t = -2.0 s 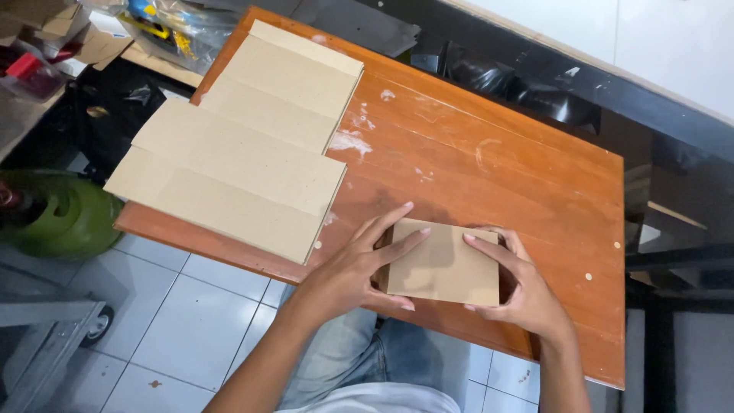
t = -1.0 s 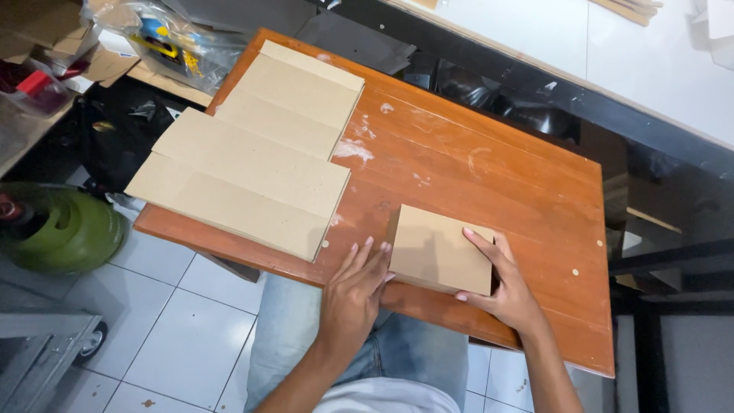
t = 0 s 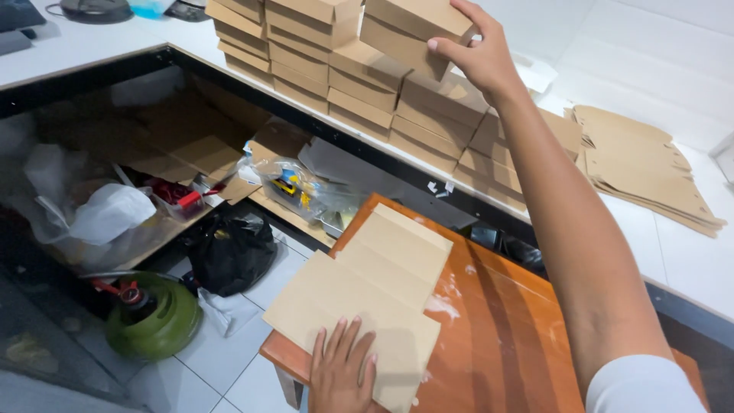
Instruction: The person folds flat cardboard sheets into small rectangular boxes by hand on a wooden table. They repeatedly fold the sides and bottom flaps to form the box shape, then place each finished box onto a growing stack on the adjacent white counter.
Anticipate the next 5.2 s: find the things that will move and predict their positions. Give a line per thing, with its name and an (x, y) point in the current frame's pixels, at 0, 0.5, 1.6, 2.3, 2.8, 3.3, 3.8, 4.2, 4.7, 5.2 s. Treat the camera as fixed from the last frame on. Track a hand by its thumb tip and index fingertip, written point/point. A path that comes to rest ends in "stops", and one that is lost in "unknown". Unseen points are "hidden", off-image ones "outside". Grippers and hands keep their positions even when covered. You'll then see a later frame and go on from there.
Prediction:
folded cardboard box: (415, 29) (378, 31) hidden (419, 72) hidden hidden hidden hidden hidden hidden
flat cardboard box blank: (373, 296) (373, 296) (372, 298) (457, 316) (540, 398) (535, 389) (531, 403) outside outside outside
left hand: (373, 357)/(373, 335) (372, 353)/(372, 335) (324, 353)/(343, 346) (406, 368)/(438, 363) outside outside outside outside outside outside/(512, 403)
right hand: (432, 40)/(450, 0) (399, 43)/(415, 4) (375, 386)/(365, 363) (498, 401)/(500, 389) outside outside outside outside outside outside

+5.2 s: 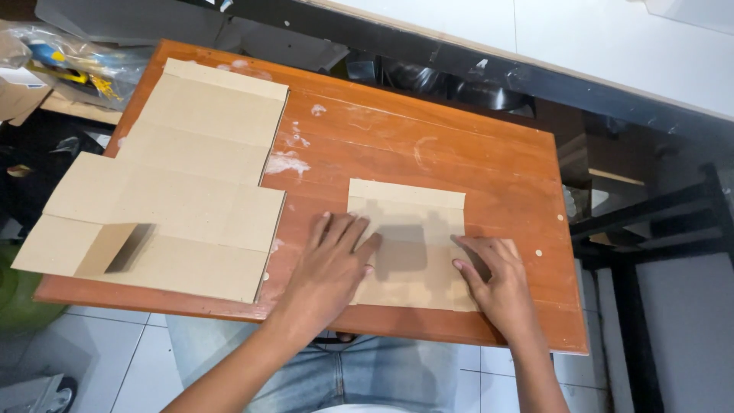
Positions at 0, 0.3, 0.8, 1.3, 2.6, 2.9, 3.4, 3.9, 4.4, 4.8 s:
flat cardboard box blank: (407, 250) (409, 251) (409, 252) (410, 251) (411, 230) (407, 233) (411, 251) (405, 251) (400, 255) (413, 266)
left hand: (365, 269)/(377, 241) (390, 279)/(395, 238) (399, 285)/(386, 235) (365, 267)/(359, 223) (373, 255)/(413, 211) (394, 313)/(388, 251) (385, 393)/(377, 315) (424, 192)/(429, 146) (402, 164)/(399, 158) (389, 168)/(392, 149)
right hand: (454, 263)/(455, 241) (407, 273)/(417, 233) (458, 287)/(478, 251) (461, 288)/(478, 252) (452, 270)/(441, 258) (428, 315)/(426, 298) (449, 174)/(454, 133) (418, 171)/(421, 162) (449, 182)/(437, 168) (440, 180)/(436, 175)

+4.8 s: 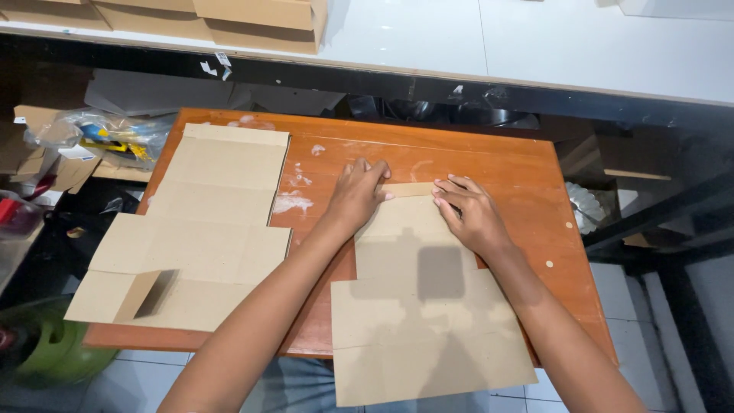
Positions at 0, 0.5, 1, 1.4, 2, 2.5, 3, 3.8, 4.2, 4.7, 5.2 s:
flat cardboard box blank: (420, 289) (428, 299) (418, 312) (415, 312) (417, 313) (412, 312) (410, 317) (404, 279) (414, 272) (410, 269) (416, 252)
left hand: (386, 196)/(387, 179) (404, 222)/(397, 220) (405, 303)/(398, 253) (411, 277)/(400, 233) (384, 274)/(370, 235) (380, 269)/(366, 234) (380, 269)/(369, 234) (387, 373)/(371, 310) (378, 367)/(365, 311) (346, 337)/(342, 288) (390, 349)/(393, 322)
right hand: (436, 202)/(433, 197) (452, 210)/(456, 205) (444, 275)/(452, 277) (434, 278)/(423, 260) (428, 262)/(441, 222) (403, 270)/(416, 220) (373, 298)/(378, 238) (434, 168)/(411, 160) (405, 187)/(399, 168) (390, 324)/(394, 279) (421, 296)/(416, 264)

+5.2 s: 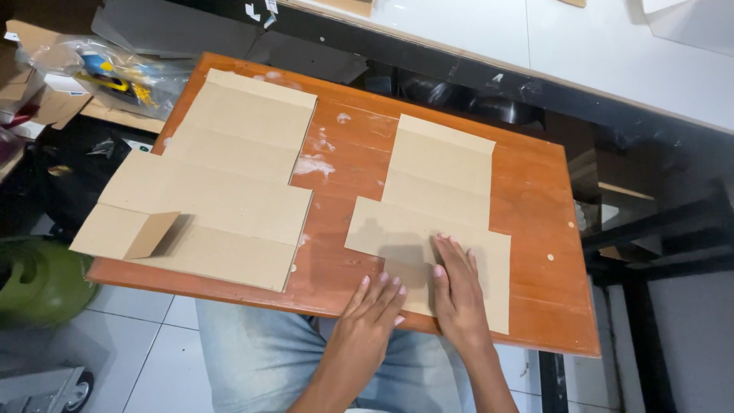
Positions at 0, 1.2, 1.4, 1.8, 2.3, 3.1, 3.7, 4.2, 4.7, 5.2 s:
flat cardboard box blank: (436, 226) (448, 224) (446, 221) (445, 217) (444, 217) (443, 226) (440, 227) (442, 230) (441, 234) (435, 244)
left hand: (400, 315)/(406, 289) (400, 278)/(395, 232) (408, 286)/(409, 249) (409, 289)/(407, 259) (416, 298)/(408, 256) (408, 249)/(403, 205) (434, 266)/(410, 224) (428, 266)/(411, 224) (417, 217)/(396, 180) (398, 209)/(382, 166)
right hand: (438, 267)/(433, 238) (414, 289)/(393, 280) (436, 278)/(427, 273) (397, 250)/(400, 210) (399, 239)/(407, 198) (403, 223)/(410, 182) (406, 217)/(392, 190) (406, 215)/(387, 190) (414, 185)/(415, 147) (404, 193)/(409, 154)

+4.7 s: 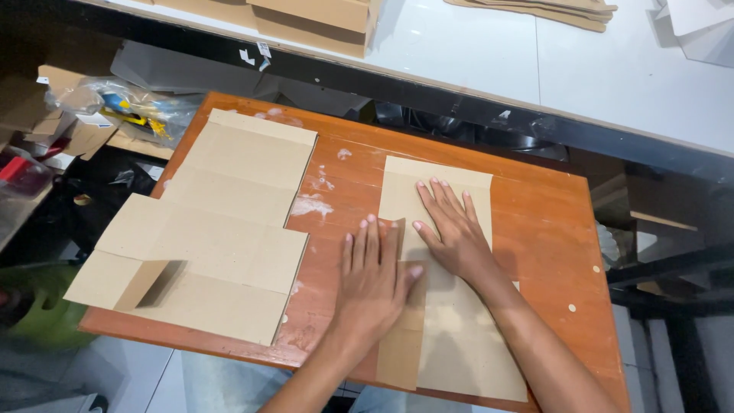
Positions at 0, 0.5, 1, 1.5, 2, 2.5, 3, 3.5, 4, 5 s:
flat cardboard box blank: (445, 281) (438, 292) (428, 310) (441, 306) (441, 314) (450, 316) (449, 315) (447, 313) (448, 311) (443, 313)
left hand: (416, 265)/(395, 223) (397, 255)/(380, 208) (401, 270)/(391, 224) (411, 261)/(381, 210) (396, 254)/(392, 232) (427, 273)/(408, 239) (425, 304)/(403, 254) (420, 309)/(402, 265) (423, 302)/(401, 256) (420, 300)/(397, 257)
right hand: (417, 225)/(418, 185) (406, 235)/(412, 192) (415, 230)/(416, 198) (443, 201)/(442, 188) (434, 213)/(431, 207) (418, 220)/(407, 208) (400, 250)/(395, 232) (394, 272)/(396, 228) (385, 200)/(404, 154) (385, 238)/(399, 204)

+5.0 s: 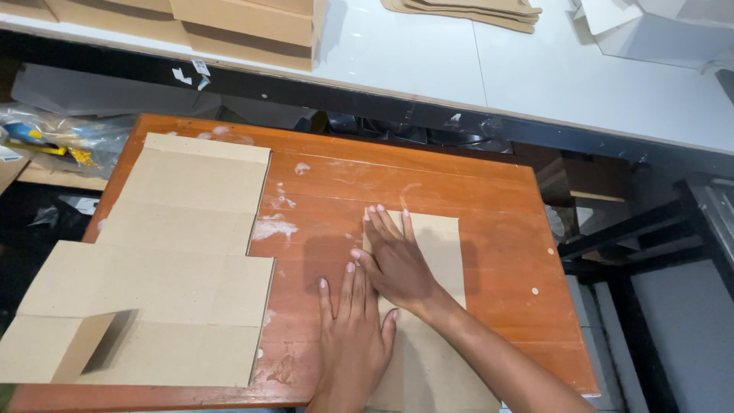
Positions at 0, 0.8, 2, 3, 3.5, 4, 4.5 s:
flat cardboard box blank: (419, 319) (423, 318) (430, 331) (434, 317) (429, 313) (431, 311) (419, 313)
left hand: (395, 310)/(368, 270) (395, 310)/(369, 266) (415, 275)/(376, 223) (400, 225)/(407, 203) (413, 236)/(420, 216) (422, 238)/(419, 214) (421, 245)/(416, 215)
right hand: (353, 251)/(362, 214) (449, 236)/(472, 212) (433, 247)/(429, 221) (426, 258)/(447, 218) (440, 254)/(421, 237) (432, 265)/(427, 233) (442, 327)/(438, 274)

